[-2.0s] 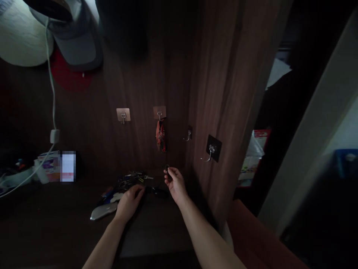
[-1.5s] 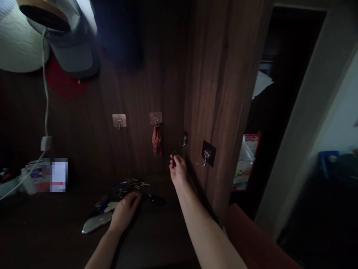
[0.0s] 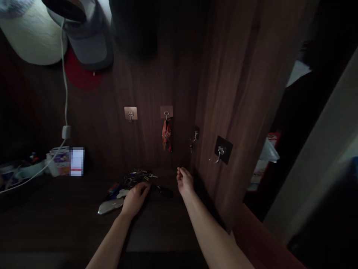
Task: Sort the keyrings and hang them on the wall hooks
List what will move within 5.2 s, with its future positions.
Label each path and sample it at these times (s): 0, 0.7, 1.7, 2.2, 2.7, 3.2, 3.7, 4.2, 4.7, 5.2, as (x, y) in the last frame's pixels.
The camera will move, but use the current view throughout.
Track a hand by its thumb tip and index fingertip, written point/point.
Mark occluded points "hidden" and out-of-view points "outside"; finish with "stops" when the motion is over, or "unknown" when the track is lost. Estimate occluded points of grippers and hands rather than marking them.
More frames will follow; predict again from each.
keyring with red tag: hidden hidden hidden hidden hidden hidden (150, 181) (147, 188) (147, 189) (147, 184)
key bunch with black car key: hidden (147, 189) (139, 202) (141, 204) (142, 200) stops
left hand: (149, 187)/(150, 190) (144, 186)/(146, 186) (129, 187)/(131, 185) (141, 190)/(142, 188) (140, 185)/(141, 186) (142, 182)/(143, 184) (150, 192)/(150, 183) (146, 184)/(146, 176) (145, 183)/(148, 178) (146, 183)/(147, 182)
right hand: (179, 168)/(182, 168) (162, 181)/(161, 180) (164, 181)/(165, 187) (162, 180)/(163, 185) (159, 181)/(160, 186) (150, 184)/(148, 186) (154, 178)/(153, 180) (159, 174)/(159, 175) (158, 175)/(157, 176) (152, 179)/(151, 183)

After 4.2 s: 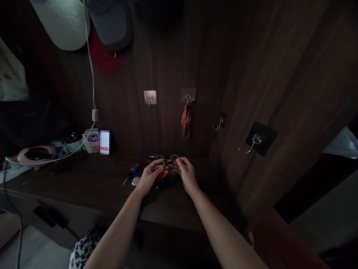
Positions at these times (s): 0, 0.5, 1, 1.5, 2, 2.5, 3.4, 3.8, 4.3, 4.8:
keyring with red tag: (165, 171) (165, 172) (166, 167) (149, 155) (149, 130) (150, 112) (150, 116) (152, 122) stops
left hand: (164, 168)/(164, 160) (163, 166)/(166, 162) (164, 166)/(165, 166) (148, 145)/(150, 146) (150, 124)/(146, 122) (149, 107)/(145, 105) (149, 128)/(146, 127) (142, 149)/(141, 146) (140, 162)/(143, 158) (148, 165)/(148, 165)
right hand: (177, 159)/(177, 161) (176, 160)/(175, 162) (170, 164)/(169, 167) (183, 158)/(181, 162) (180, 160)/(178, 164) (178, 161)/(176, 166) stops

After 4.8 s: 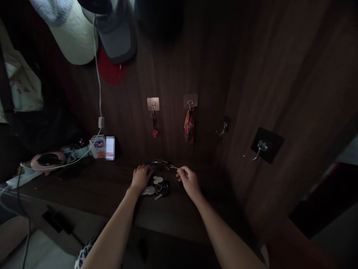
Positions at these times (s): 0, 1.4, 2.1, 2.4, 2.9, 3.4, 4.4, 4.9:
keyring with reddish-brown strap: hidden (175, 173) (180, 171) (182, 171) (181, 170) (180, 172) (167, 169) (155, 159)
left hand: (151, 171)/(152, 171) (167, 167)/(167, 168) (171, 168)/(175, 167) (175, 175)/(177, 170) (176, 176)/(176, 168) (175, 174)/(178, 169) (165, 164)/(167, 166) (152, 150)/(154, 149)
right hand: (179, 168)/(177, 174) (177, 175)/(171, 168) (185, 164)/(184, 166) (186, 163)/(187, 166) (186, 163)/(186, 165) (186, 163)/(187, 165) (184, 163)/(181, 167) (186, 163)/(183, 167)

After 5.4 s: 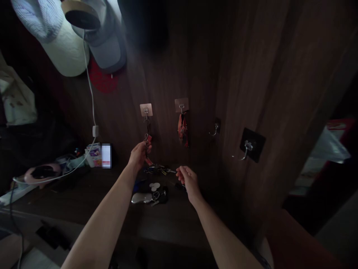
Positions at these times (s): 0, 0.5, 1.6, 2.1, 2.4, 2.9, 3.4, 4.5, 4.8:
keyring with reddish-brown strap: (147, 151) (148, 138) (149, 133) stops
black-headed key with blue tag: (138, 185) (138, 185) hidden hidden hidden hidden hidden (128, 189) (127, 191)
left hand: (146, 143)/(147, 142) (147, 129)/(148, 130) (147, 137)/(150, 136) (148, 151)/(150, 150) (149, 161)/(150, 158) (139, 169)/(138, 166) (137, 172)/(139, 165) (148, 176)/(150, 175) (143, 174)/(145, 172)

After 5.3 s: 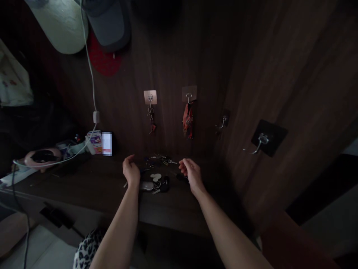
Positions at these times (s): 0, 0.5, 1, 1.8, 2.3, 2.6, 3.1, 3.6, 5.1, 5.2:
keyring with blue fob: (150, 160) hidden hidden hidden (170, 170) (169, 172) (171, 170) (157, 151) (152, 115) (152, 115)
left hand: (131, 164)/(134, 156) (145, 162)/(150, 157) (142, 163)/(145, 161) (133, 154)/(133, 154) (167, 170)/(168, 171) (169, 171)/(169, 171) (171, 170)/(171, 169) (157, 145)/(158, 146) (147, 121)/(148, 120) (147, 126)/(147, 125)
right hand: (184, 159)/(180, 164) (183, 158)/(180, 164) (184, 158)/(180, 163) (183, 159)/(179, 163) (173, 167)/(173, 169) (172, 169)/(171, 171) (173, 167)/(173, 169) (179, 161)/(177, 163) (177, 163)/(174, 166) (177, 163)/(174, 166)

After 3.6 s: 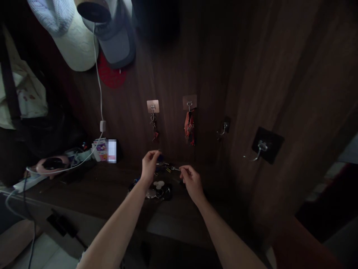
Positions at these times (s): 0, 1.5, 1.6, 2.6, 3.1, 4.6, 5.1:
keyring with blue fob: (159, 158) (155, 124) stops
keyring with silver key and blue fob: hidden hidden hidden hidden (155, 174) (175, 180) (176, 178)
left hand: (160, 152)/(160, 154) (150, 129)/(150, 128) (150, 134)/(150, 133) (151, 171)/(151, 170) (155, 176)/(158, 174) (174, 174)/(178, 172) (177, 178)/(176, 175)

